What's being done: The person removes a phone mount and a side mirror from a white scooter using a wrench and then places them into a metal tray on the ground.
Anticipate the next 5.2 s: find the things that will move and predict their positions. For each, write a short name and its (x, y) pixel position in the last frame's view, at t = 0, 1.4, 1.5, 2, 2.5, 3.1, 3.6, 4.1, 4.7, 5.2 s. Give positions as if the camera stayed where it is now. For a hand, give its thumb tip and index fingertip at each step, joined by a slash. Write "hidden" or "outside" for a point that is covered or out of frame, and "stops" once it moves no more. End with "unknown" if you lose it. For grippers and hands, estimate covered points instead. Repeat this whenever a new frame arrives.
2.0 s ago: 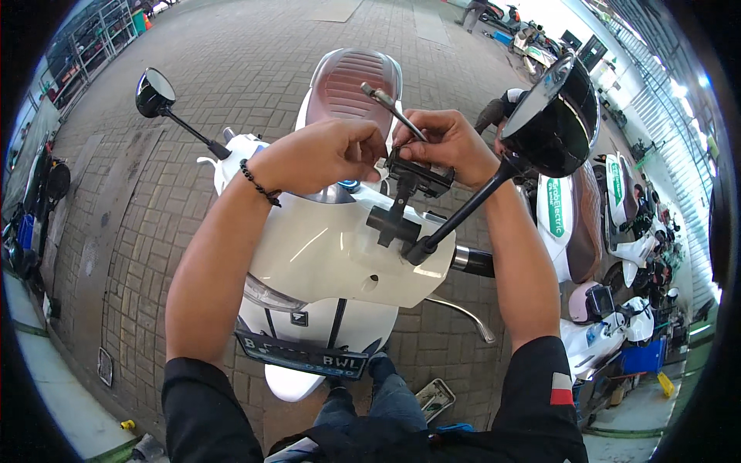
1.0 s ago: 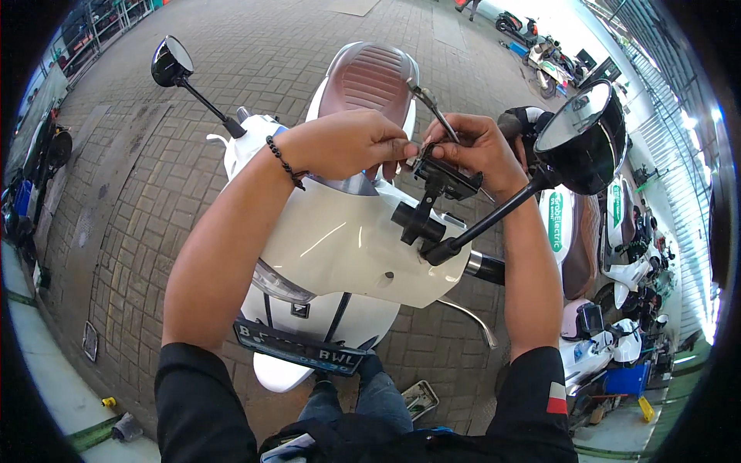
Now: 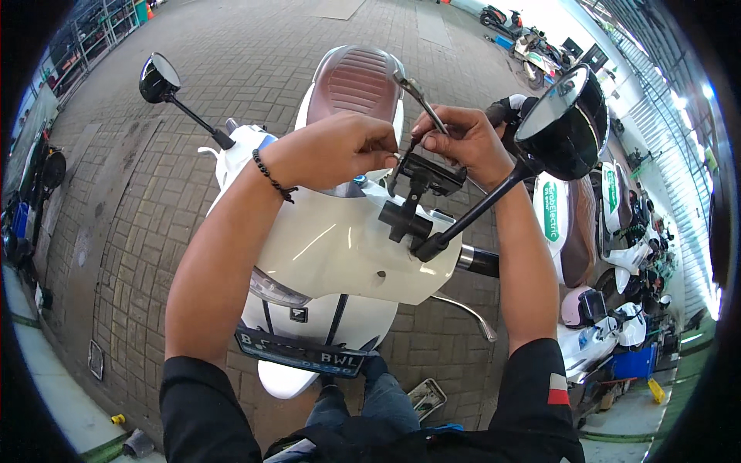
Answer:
steel wrench with black handle: (431, 112) (535, 313) (533, 308) (528, 264) (523, 289) (438, 282) (448, 242) (458, 263) (457, 296) (436, 296)
round black side mirror: (562, 125) (562, 125) (562, 125) (562, 125) (562, 125) (562, 125) (529, 88) (530, 72) (572, 92) (578, 104)
black phone mount: (427, 177) (377, 181) (369, 171) (331, 185) (351, 189) (415, 182) (422, 184) (446, 189) (451, 183) (455, 188)
left hand: (390, 168)/(387, 155) (363, 186)/(381, 144) (353, 184)/(368, 145) (302, 174)/(315, 159) (317, 182)/(325, 157) (437, 200)/(422, 173) (437, 201)/(432, 182) (439, 160)/(439, 177) (451, 188)/(429, 206) (460, 201)/(416, 210)
right hand: (420, 144)/(416, 131) (539, 325)/(534, 315) (536, 319)/(531, 309) (533, 273)/(528, 266) (528, 304)/(529, 285) (448, 319)/(450, 291) (461, 227)/(482, 230) (467, 258)/(496, 250) (464, 325)/(473, 320) (446, 340)/(451, 315)

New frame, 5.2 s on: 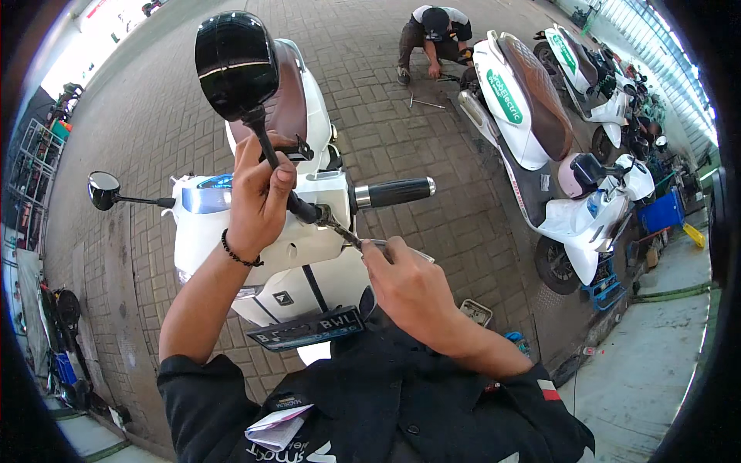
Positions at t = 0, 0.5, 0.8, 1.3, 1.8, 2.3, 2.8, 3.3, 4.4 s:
steel wrench with black handle: (350, 237) (345, 189) (323, 164) (356, 220) (345, 209) (337, 176) (344, 221) (327, 227) (300, 105)
round black side mirror: (236, 67) (246, 67) (254, 66) (244, 66) (242, 72) (201, 104) (207, 103) (223, 94) (169, 125)
black phone mount: (295, 150) (297, 150) (295, 152) (295, 151) (299, 150) (292, 152) (295, 149) (298, 149) (273, 161)
left hand: (288, 164)/(286, 182) (297, 164)/(284, 172) (293, 166)/(280, 180) (296, 164)/(281, 179) (296, 161)/(293, 169) (282, 159)/(290, 164) (286, 157)/(281, 173) (293, 172)/(280, 181) (220, 159)/(227, 142)
right hand: (380, 270)/(371, 247) (380, 178)/(372, 172) (359, 164)/(357, 156) (389, 242)/(380, 221) (383, 220)/(372, 204) (368, 163)/(348, 157) (379, 243)/(370, 216) (358, 277)/(344, 236) (303, 160)/(321, 136)

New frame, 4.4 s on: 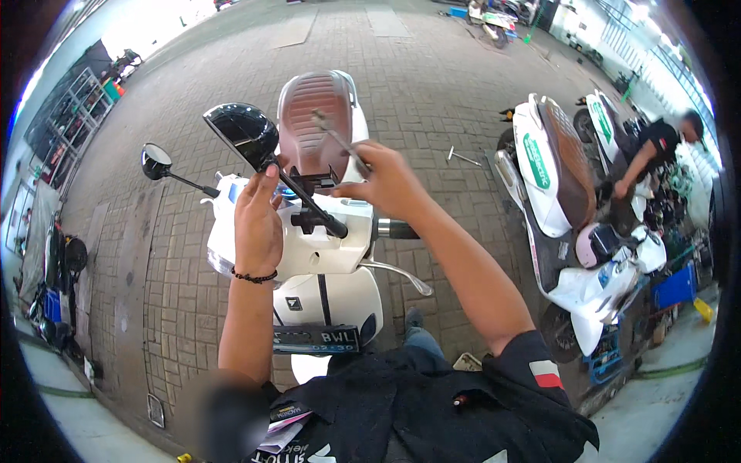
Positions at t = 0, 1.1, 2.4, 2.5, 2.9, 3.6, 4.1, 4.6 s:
steel wrench with black handle: (343, 142) (309, 140) (326, 158) (314, 155) (318, 157) (317, 160) stops
round black side mirror: (244, 134) (417, 139) (299, 112) (232, 133) (376, 328) (383, 342) (250, 331) (195, 208)
black phone mount: (313, 183) hidden hidden (288, 198) (300, 196) stops
left hand: (271, 171)/(279, 158) (415, 179)/(430, 159) (321, 169)/(316, 177) (273, 167)/(276, 176) (348, 273)/(315, 264) (333, 274)/(311, 264) (251, 296)/(253, 280) (232, 229)/(246, 229)
right hand: (337, 188)/(355, 172) (331, 182)/(327, 177) (317, 182)/(319, 181) (312, 192)/(324, 184) (320, 190)/(328, 186) (318, 196)/(325, 191) (317, 198)/(329, 189) (315, 193)/(320, 191)

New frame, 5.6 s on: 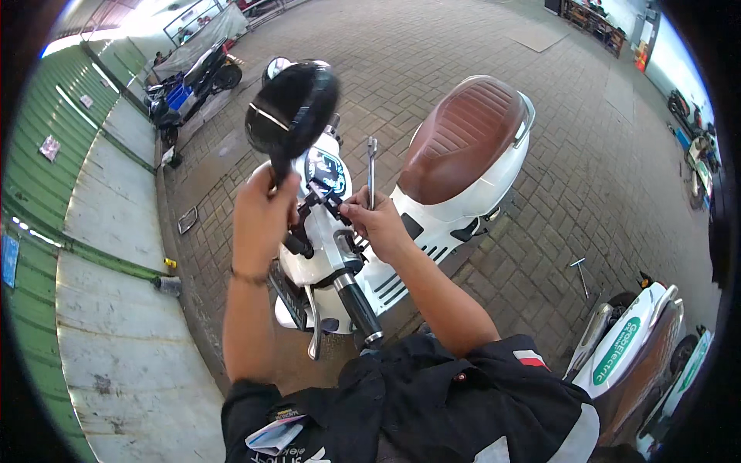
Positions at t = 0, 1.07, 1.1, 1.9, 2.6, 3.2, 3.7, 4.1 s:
steel wrench with black handle: (372, 177) (371, 175) (371, 176) (376, 180) (371, 177) (368, 175) (358, 178) (267, 260)
round black side mirror: (292, 112) (229, 345) (248, 336) (246, 339) (318, 178) (300, 115) (247, 119) (176, 272)
black phone mount: (326, 200) (327, 203) (327, 203) (329, 201) (331, 203) (333, 205) (321, 214) (255, 325)
left hand: (295, 175)/(295, 179) (249, 276)/(248, 259) (262, 279)/(258, 259) (264, 274)/(254, 255) (289, 217)/(285, 205) (297, 176)/(295, 174) (252, 185)/(256, 179) (203, 321)/(224, 312)
right hand: (342, 208)/(358, 209) (341, 210)/(364, 212) (340, 209)/(364, 211) (345, 211)/(367, 213) (340, 212)/(361, 211) (340, 214)/(360, 211) (330, 223)/(354, 215) (278, 309)/(290, 296)

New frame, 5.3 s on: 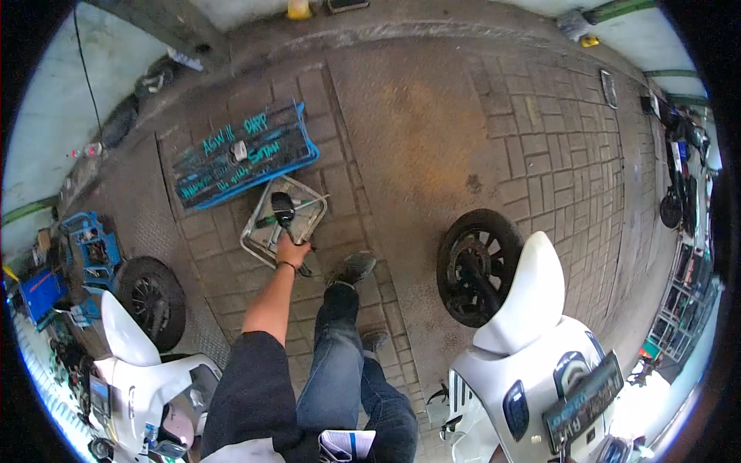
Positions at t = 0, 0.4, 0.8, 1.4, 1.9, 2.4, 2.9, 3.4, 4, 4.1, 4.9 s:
steel wrench with black handle: (564, 446) (537, 436) (504, 421) (599, 344) (660, 250) (617, 262) (615, 312) (616, 288) (624, 347) (622, 345) (635, 439)
round black side mirror: (282, 210) (293, 209) (285, 230) (285, 230) (285, 230) (285, 230) (285, 230) (285, 230) hidden hidden hidden
black phone mount: (295, 249) (285, 230) (281, 234) hidden hidden hidden hidden hidden hidden hidden hidden
left hand: (312, 245)/(294, 235) (297, 243)/(286, 233) (316, 272)/(307, 261) (411, 141)/(410, 127) (505, 58)/(501, 55) (626, 104)/(624, 101) (634, 385)/(631, 395) (594, 429)/(592, 434) (634, 419)/(629, 419) (635, 429)/(627, 432) (617, 457)/outside
right hand: outside/(554, 459) (542, 437)/(548, 427) (488, 433)/(497, 428) (596, 349)/(588, 351) (660, 257)/(649, 252) (622, 257)/(610, 255) (622, 306)/(611, 304) (625, 283)/(616, 277) (632, 342)/(623, 339) (631, 340)/(621, 336) (649, 421)/(642, 432)

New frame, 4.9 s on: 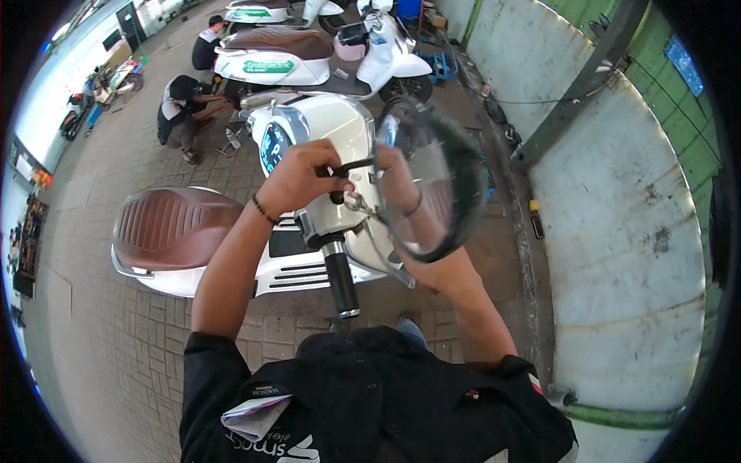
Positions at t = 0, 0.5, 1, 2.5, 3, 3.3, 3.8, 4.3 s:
steel wrench with black handle: (373, 213) (354, 220) (340, 222) (370, 218) (364, 207) (363, 206) (374, 197) (424, 236)
round black side mirror: (428, 179) (376, 187) (366, 189) (401, 183) (418, 174) (407, 175) (375, 135) (253, 154)
left hand: (345, 186)/(335, 173) (345, 187)/(344, 173) (353, 180)/(345, 178) (342, 191)/(330, 184) (343, 180)/(341, 177) (353, 175)/(355, 169) (378, 150)/(372, 173) (382, 197)/(392, 195)
right hand: (398, 240)/(393, 217) (359, 262)/(366, 229) (322, 267)/(342, 236) (381, 240)/(382, 219) (378, 227)/(384, 210) (376, 222)/(382, 201) (371, 214)/(394, 208) (361, 190)/(368, 172)

